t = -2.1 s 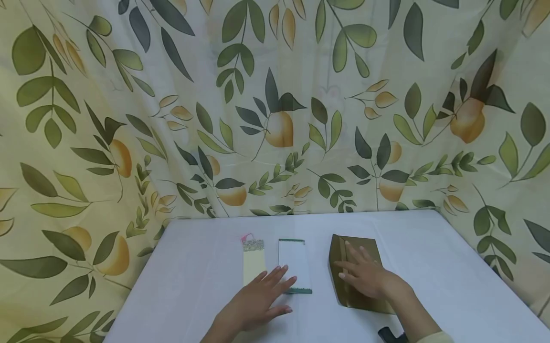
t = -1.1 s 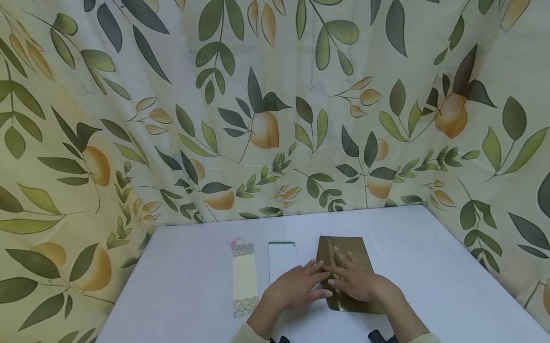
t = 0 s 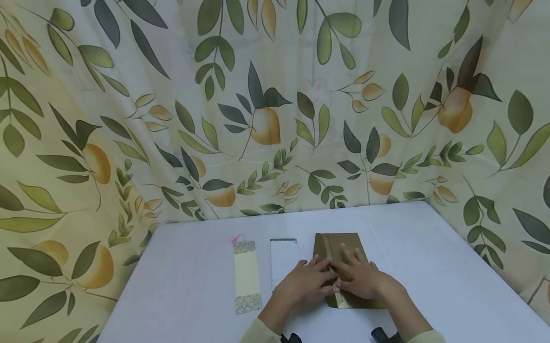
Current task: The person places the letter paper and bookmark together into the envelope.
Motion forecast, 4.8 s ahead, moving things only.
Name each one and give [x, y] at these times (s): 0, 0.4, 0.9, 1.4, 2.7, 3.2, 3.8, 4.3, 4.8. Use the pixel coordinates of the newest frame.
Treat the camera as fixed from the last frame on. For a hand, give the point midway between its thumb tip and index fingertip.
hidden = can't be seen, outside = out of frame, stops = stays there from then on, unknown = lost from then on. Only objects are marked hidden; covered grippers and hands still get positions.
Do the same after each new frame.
left hand: [348, 282] [347, 285] [346, 284] [344, 285] [320, 257] [300, 247] [296, 257] [302, 259] [304, 254]

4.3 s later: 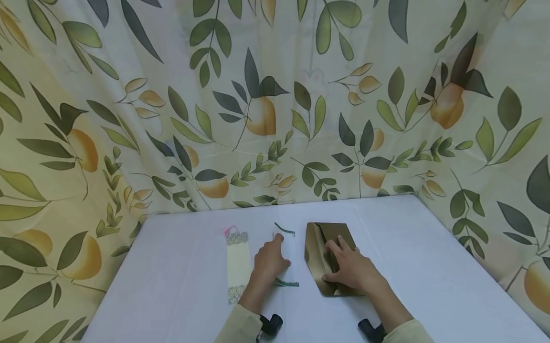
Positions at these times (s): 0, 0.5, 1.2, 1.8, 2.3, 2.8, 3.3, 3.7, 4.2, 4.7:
folded white letter paper with green edges: [287, 255] [290, 254] [288, 260] [287, 249] [299, 250] [307, 253] [308, 254] [309, 256] [315, 257] [318, 257]
left hand: [296, 251] [298, 246] [299, 255] [296, 238] [305, 240] [312, 244] [313, 246] [313, 247] [315, 246] [318, 247]

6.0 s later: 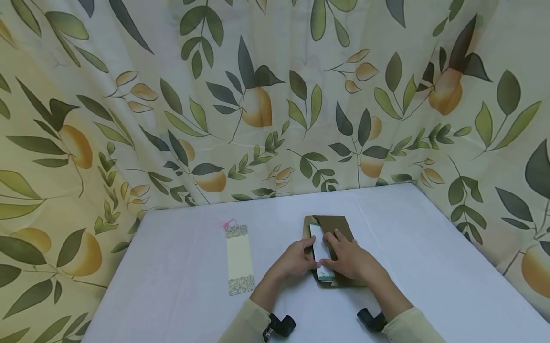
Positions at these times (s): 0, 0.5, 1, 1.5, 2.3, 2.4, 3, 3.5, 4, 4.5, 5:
left hand: [327, 250] [328, 251] [328, 248] [331, 250] [332, 252] [332, 253] [327, 249] [311, 239] [296, 234] [282, 233] [270, 233]

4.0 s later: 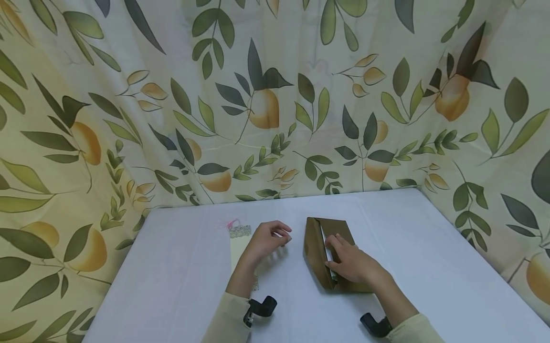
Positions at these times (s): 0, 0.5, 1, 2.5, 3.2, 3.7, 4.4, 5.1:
cream bookmark with pink ribbon: [238, 252] [238, 252] [238, 252] [243, 260] [243, 260] [242, 255] [243, 253] [254, 238]
left hand: [300, 236] [286, 234] [274, 234] [249, 235] [250, 234] [249, 232] [259, 230] [268, 209]

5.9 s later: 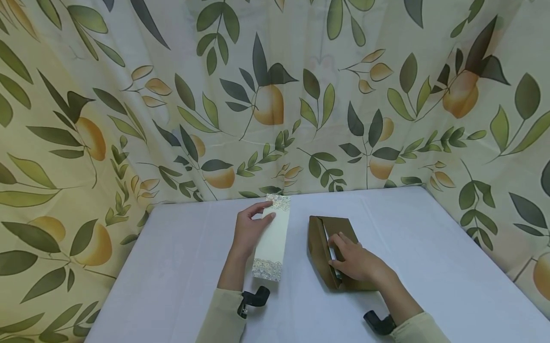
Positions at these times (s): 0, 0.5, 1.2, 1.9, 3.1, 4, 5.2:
cream bookmark with pink ribbon: [272, 237] [279, 239] [309, 253] [314, 256] [319, 251] [322, 251] [325, 253]
left hand: [283, 208] [290, 217] [315, 234] [317, 237] [319, 239] [321, 239] [326, 244]

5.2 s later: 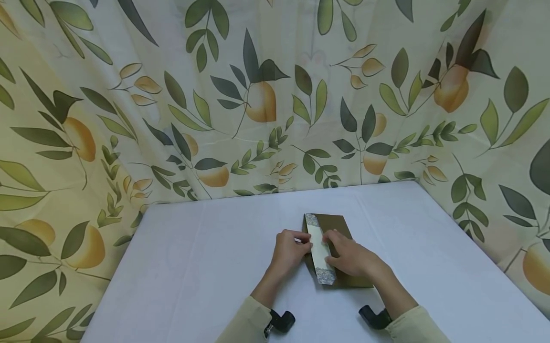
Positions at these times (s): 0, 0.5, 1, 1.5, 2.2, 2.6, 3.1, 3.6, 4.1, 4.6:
left hand: [321, 241] [324, 244] [328, 246] [336, 250] [334, 246] [319, 238] [308, 238] [310, 242] [311, 243] [321, 240]

